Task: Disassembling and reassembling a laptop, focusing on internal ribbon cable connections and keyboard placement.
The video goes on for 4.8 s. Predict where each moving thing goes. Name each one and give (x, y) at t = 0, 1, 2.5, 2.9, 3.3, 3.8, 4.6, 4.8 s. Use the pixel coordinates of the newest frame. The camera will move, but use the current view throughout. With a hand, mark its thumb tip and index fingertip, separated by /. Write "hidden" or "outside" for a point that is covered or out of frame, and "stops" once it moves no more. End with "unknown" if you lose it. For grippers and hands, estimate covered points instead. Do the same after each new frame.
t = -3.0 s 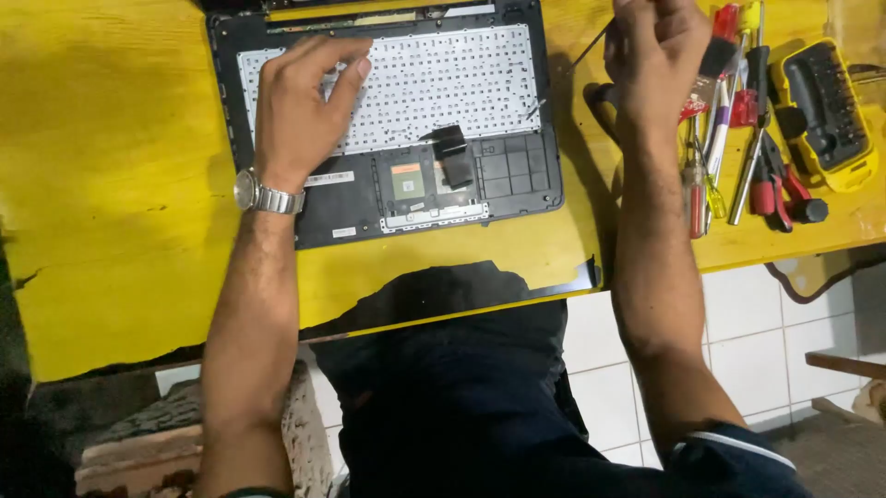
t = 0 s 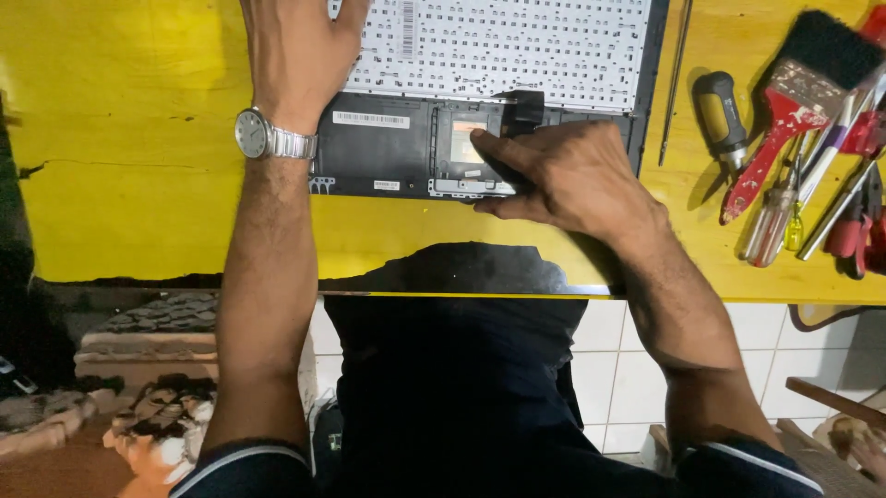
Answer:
red laptop keyboard top case: (478, 76) (489, 70) (631, 10) outside (504, 53) (492, 49) outside outside
right hand: (485, 214)/(483, 141) (655, 43)/(664, 6) (755, 42)/outside (658, 96)/outside (767, 34)/outside (754, 21)/outside (693, 70)/outside (673, 74)/outside

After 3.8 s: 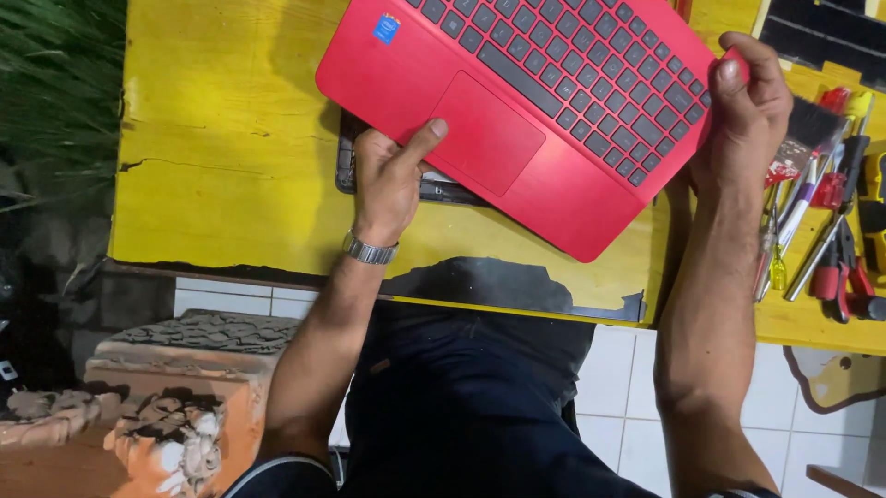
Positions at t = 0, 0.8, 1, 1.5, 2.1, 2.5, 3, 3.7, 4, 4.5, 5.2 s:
red laptop keyboard top case: (523, 83) (509, 44) (509, 41) (551, 54) (559, 60) (563, 54) (544, 90) (529, 99) stops
left hand: (443, 128)/(408, 163) (419, 127)/(409, 95) (404, 130)/(383, 88) (425, 133)/(416, 87) (443, 142)/(433, 99) (425, 131)/(414, 93) (468, 181)/(433, 142) (467, 185)/(439, 156) (474, 182)/(441, 151) (477, 174)/(441, 141) (472, 180)/(439, 151)
right hand: (722, 72)/(727, 45) (678, 101)/(688, 44) (663, 101)/(665, 49) (760, 94)/(724, 66) (579, 149)/(594, 146) (583, 155)/(599, 153) (557, 184)/(575, 177) (543, 186)/(552, 196) stops

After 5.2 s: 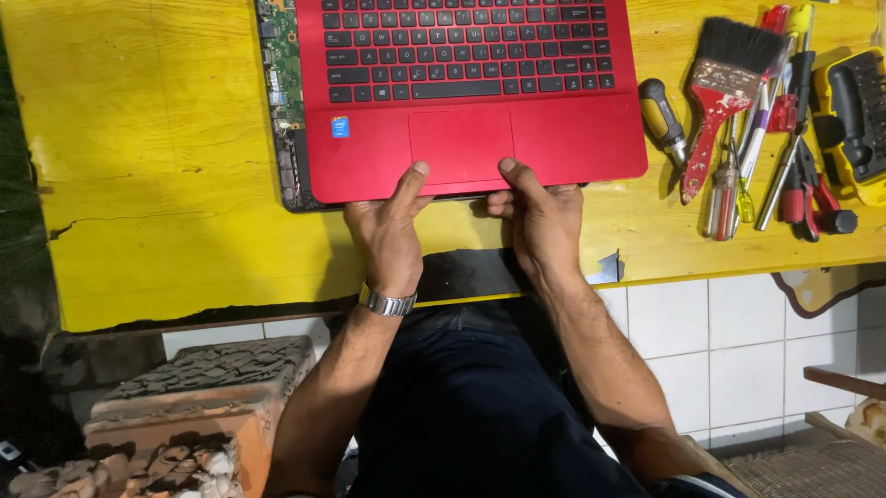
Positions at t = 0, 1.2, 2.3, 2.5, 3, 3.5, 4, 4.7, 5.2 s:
left hand: (426, 173)/(386, 149) (399, 181)/(385, 164) (399, 182)/(387, 166) (393, 171)/(383, 154) (396, 179)/(388, 162) (398, 183)/(387, 164) (420, 176)/(385, 146) (417, 180)/(386, 151) (414, 183)/(385, 155)
right hand: (504, 165)/(509, 174) (494, 188)/(497, 146) (436, 218)/(448, 154) (432, 204)/(452, 135) (416, 231)/(418, 150) (441, 219)/(459, 168) (460, 196)/(461, 174) (500, 186)/(504, 177) (501, 183)/(504, 176)

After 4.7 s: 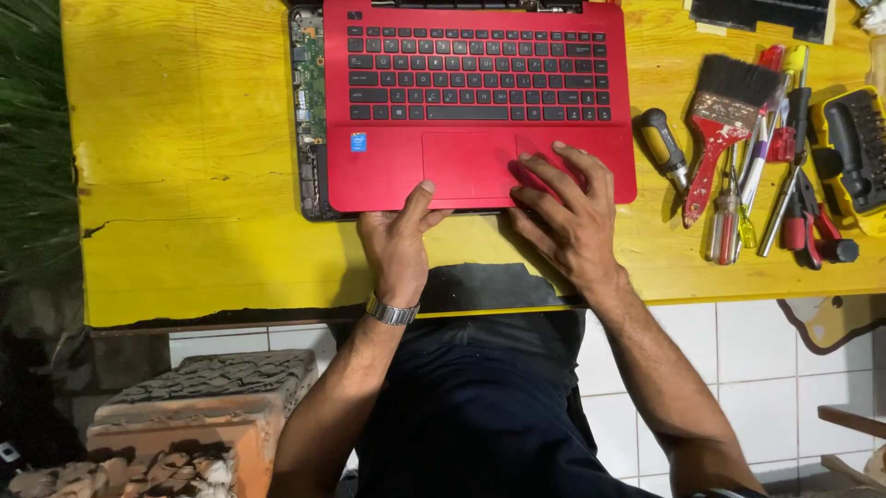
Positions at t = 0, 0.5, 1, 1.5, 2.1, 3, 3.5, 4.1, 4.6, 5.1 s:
red laptop keyboard top case: (478, 104) (481, 102) (483, 106) (488, 106) outside (469, 67) (453, 89) (462, 115) (464, 121) (457, 108)
left hand: (431, 197)/(402, 169) (427, 200)/(401, 173) (428, 201)/(402, 174) (455, 220)/(408, 174) (491, 271)/(486, 210) (303, 85)/(312, 76) (309, 81)/(319, 88) (335, 96)/(311, 98) (455, 124)/(443, 128) (496, 131)/(470, 136)
right hand: (509, 204)/(514, 195) (511, 201)/(514, 194) (516, 200)/(524, 171) (553, 205)/(536, 166) (686, 181)/(704, 168) (592, 174)/(593, 162) (586, 180)/(603, 174) (586, 189)/(609, 206) (590, 190)/(622, 196) (558, 159)/(567, 147)

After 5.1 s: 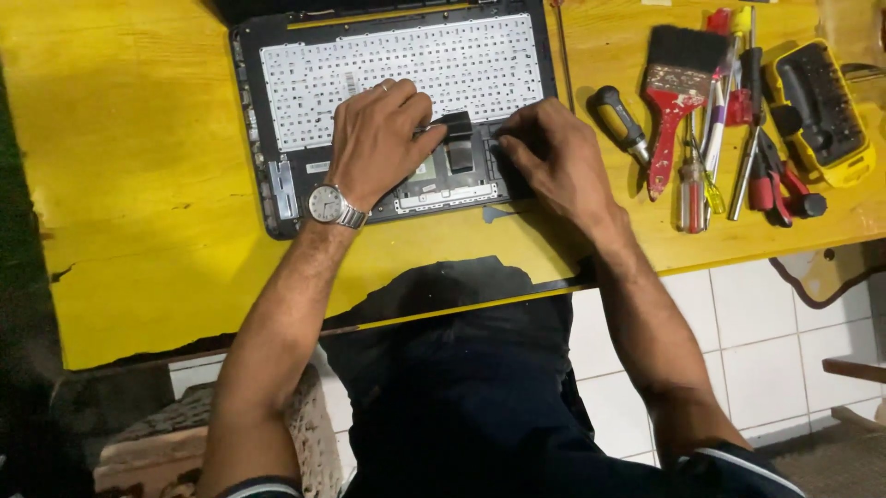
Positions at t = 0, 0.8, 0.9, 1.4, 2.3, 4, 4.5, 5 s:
left hand: (444, 122)/(417, 130) (456, 122)/(461, 99) (456, 126)/(462, 95) (437, 117)/(459, 83) (450, 128)/(459, 91) (451, 124)/(452, 87) stops
right hand: (504, 142)/(512, 130) (493, 108)/(500, 95) (498, 103)/(505, 92) (481, 146)/(478, 144) (492, 121)/(494, 116) unknown

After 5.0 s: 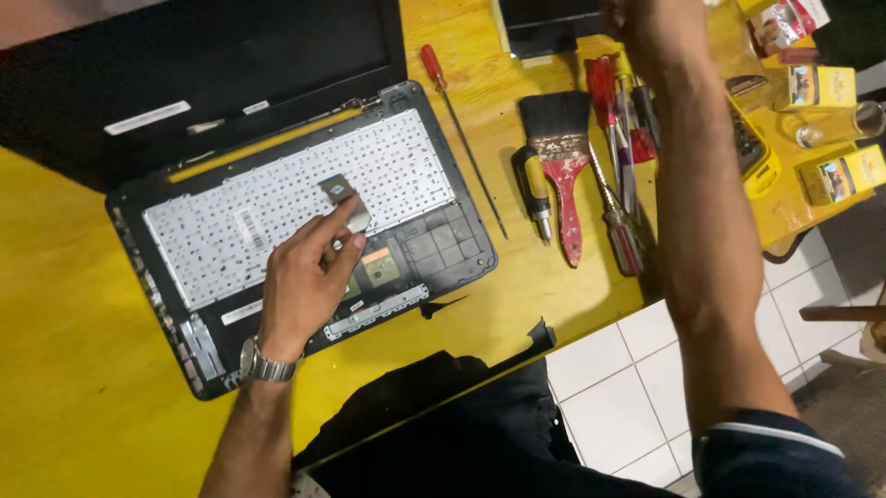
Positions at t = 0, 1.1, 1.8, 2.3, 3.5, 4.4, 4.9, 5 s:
thin white ribbon cable with blue tips: hidden (401, 156) (374, 225) (365, 232) (384, 232) (387, 214) stops
left hand: (360, 242)/(354, 197) (349, 238)/(353, 199) (355, 248)/(350, 209) (357, 251)/(362, 236) (367, 250)/(362, 245) (354, 253)/(338, 227) (339, 257)/(328, 230) (337, 256)/(328, 231)

